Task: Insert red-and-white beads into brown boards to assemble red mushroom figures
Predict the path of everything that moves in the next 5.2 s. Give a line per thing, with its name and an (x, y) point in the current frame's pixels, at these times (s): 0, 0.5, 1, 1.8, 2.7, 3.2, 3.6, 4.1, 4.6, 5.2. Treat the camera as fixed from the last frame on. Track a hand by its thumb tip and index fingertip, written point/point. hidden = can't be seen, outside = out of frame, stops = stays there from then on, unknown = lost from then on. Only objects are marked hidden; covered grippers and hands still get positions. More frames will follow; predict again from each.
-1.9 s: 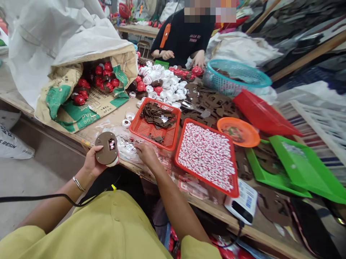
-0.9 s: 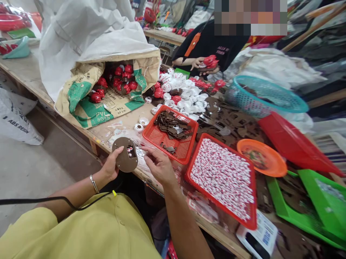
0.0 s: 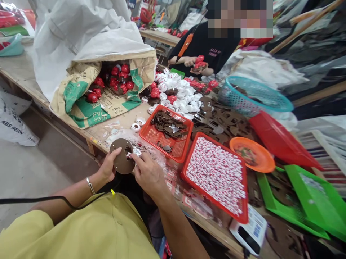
red figure with round brown base: (123, 156) (123, 157) (121, 157) (125, 160) (122, 158) (123, 157) (127, 158) (124, 156) (133, 158) (130, 156)
left hand: (122, 148)/(124, 147) (122, 148)/(124, 147) (121, 149)/(121, 146) (122, 151)/(126, 151) (121, 149)/(122, 146) (122, 149)/(123, 147) (124, 150)/(125, 147) (120, 154)/(124, 148) (128, 155)/(130, 151) (124, 152)/(128, 150)
right hand: (138, 164)/(130, 155) (141, 164)/(132, 152) (135, 167)/(128, 154) (134, 155)/(133, 151) (130, 157)/(127, 149) (132, 161)/(127, 152) (152, 157)/(148, 150) (220, 177)/(215, 174) (168, 149)/(165, 146) (160, 148)/(159, 147)

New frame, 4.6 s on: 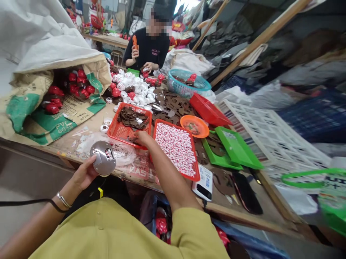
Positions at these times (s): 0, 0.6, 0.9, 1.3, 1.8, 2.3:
small brown cover piece: hidden hidden hidden hidden (122, 140) (106, 158)
right hand: (136, 140)/(133, 138) (130, 141)/(129, 140) (125, 138)/(125, 136) (125, 133)/(128, 134) (123, 140)/(125, 135) (108, 156)/(107, 151)

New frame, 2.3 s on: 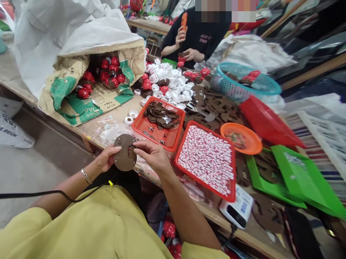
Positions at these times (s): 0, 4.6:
red figure with round brown base: (84, 91) (103, 95)
left hand: (121, 147)/(126, 145) (101, 92)/(100, 95)
right hand: (133, 150)/(132, 145) (163, 141)/(163, 128)

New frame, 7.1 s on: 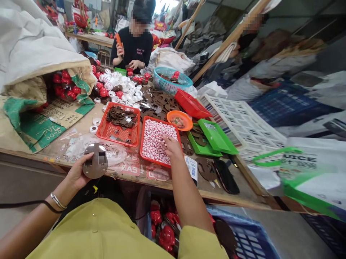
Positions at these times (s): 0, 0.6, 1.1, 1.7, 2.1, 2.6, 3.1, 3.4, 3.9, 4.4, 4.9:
red figure with round brown base: (95, 160) (103, 157) (101, 156) (96, 155) (93, 158) (94, 155) (95, 157) (95, 156) (90, 155) (86, 154) (76, 153)
bunch of red-and-white beads: hidden (112, 147) (105, 153) (101, 152) (98, 155) (99, 154) (100, 154) (101, 154) (96, 153) (92, 152) (82, 150)
bunch of red-and-white beads: hidden hidden hidden hidden hidden hidden hidden (90, 156) (84, 155) (80, 155) (70, 154)
left hand: (94, 155)/(96, 152) (101, 149)/(99, 147) (98, 147)/(98, 147) (91, 146)/(94, 146) (89, 148)/(91, 147) (88, 146)/(92, 146) (92, 148)/(96, 151) (87, 147)/(93, 147) (80, 144)/(88, 145) (74, 143)/(82, 144) (65, 144)/(74, 143)
right hand: (160, 134)/(160, 135) (114, 142)/(114, 141) (110, 143)/(108, 143) (107, 145)/(108, 139) (110, 149)/(108, 143) (154, 146)/(151, 146) (92, 156)/(87, 155) (104, 139)/(101, 137) (122, 124)/(122, 124) (122, 133)/(124, 127) (104, 150)/(102, 151)

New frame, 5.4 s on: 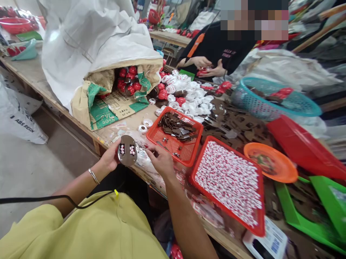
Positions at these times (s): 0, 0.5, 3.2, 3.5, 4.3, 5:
red figure with round brown base: (128, 150) (133, 151) (141, 153) (139, 157) (143, 159) (144, 158)
small brown cover piece: hidden hidden (160, 155) (157, 156) (139, 158) (140, 157)
bunch of red-and-white beads: (132, 150) hidden (147, 152) (145, 157) (151, 158) (150, 158)
bunch of red-and-white beads: (122, 149) hidden (134, 151) (133, 154) hidden hidden
left hand: (121, 138)/(126, 141) (129, 141)/(131, 142) (135, 140)/(143, 144) (134, 143)/(143, 146) (137, 146)/(142, 149) (136, 147)/(140, 148)
right hand: (146, 150)/(145, 152) (133, 147)/(135, 152) (158, 161)/(162, 154) (155, 160)/(156, 154) (140, 166)/(142, 164) (137, 164)/(137, 164)

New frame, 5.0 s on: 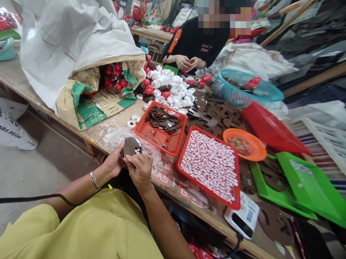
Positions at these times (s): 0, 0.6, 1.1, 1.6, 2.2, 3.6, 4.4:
red figure with round brown base: (132, 152) (129, 153) (125, 158) (131, 179) (126, 154) (128, 153) (127, 159)
small brown cover piece: (128, 151) (124, 155) (120, 162) (139, 181) (132, 151) hidden hidden
small brown cover piece: hidden hidden hidden hidden hidden (136, 148) (125, 151)
bunch of red-and-white beads: (138, 150) (136, 152) (129, 152) (126, 171) (119, 152) (121, 151) hidden
left hand: (124, 142)/(129, 142) (126, 142)/(129, 143) (111, 143)/(115, 140) (126, 165)/(133, 172) (120, 145)/(126, 147) (122, 145)/(127, 148) (120, 151)/(128, 153)
right hand: (125, 157)/(125, 158) (138, 161)/(136, 152) (132, 163)/(131, 151) (132, 163)/(127, 160) (161, 128)/(159, 122) (140, 149)/(138, 140) (126, 150)/(127, 147)

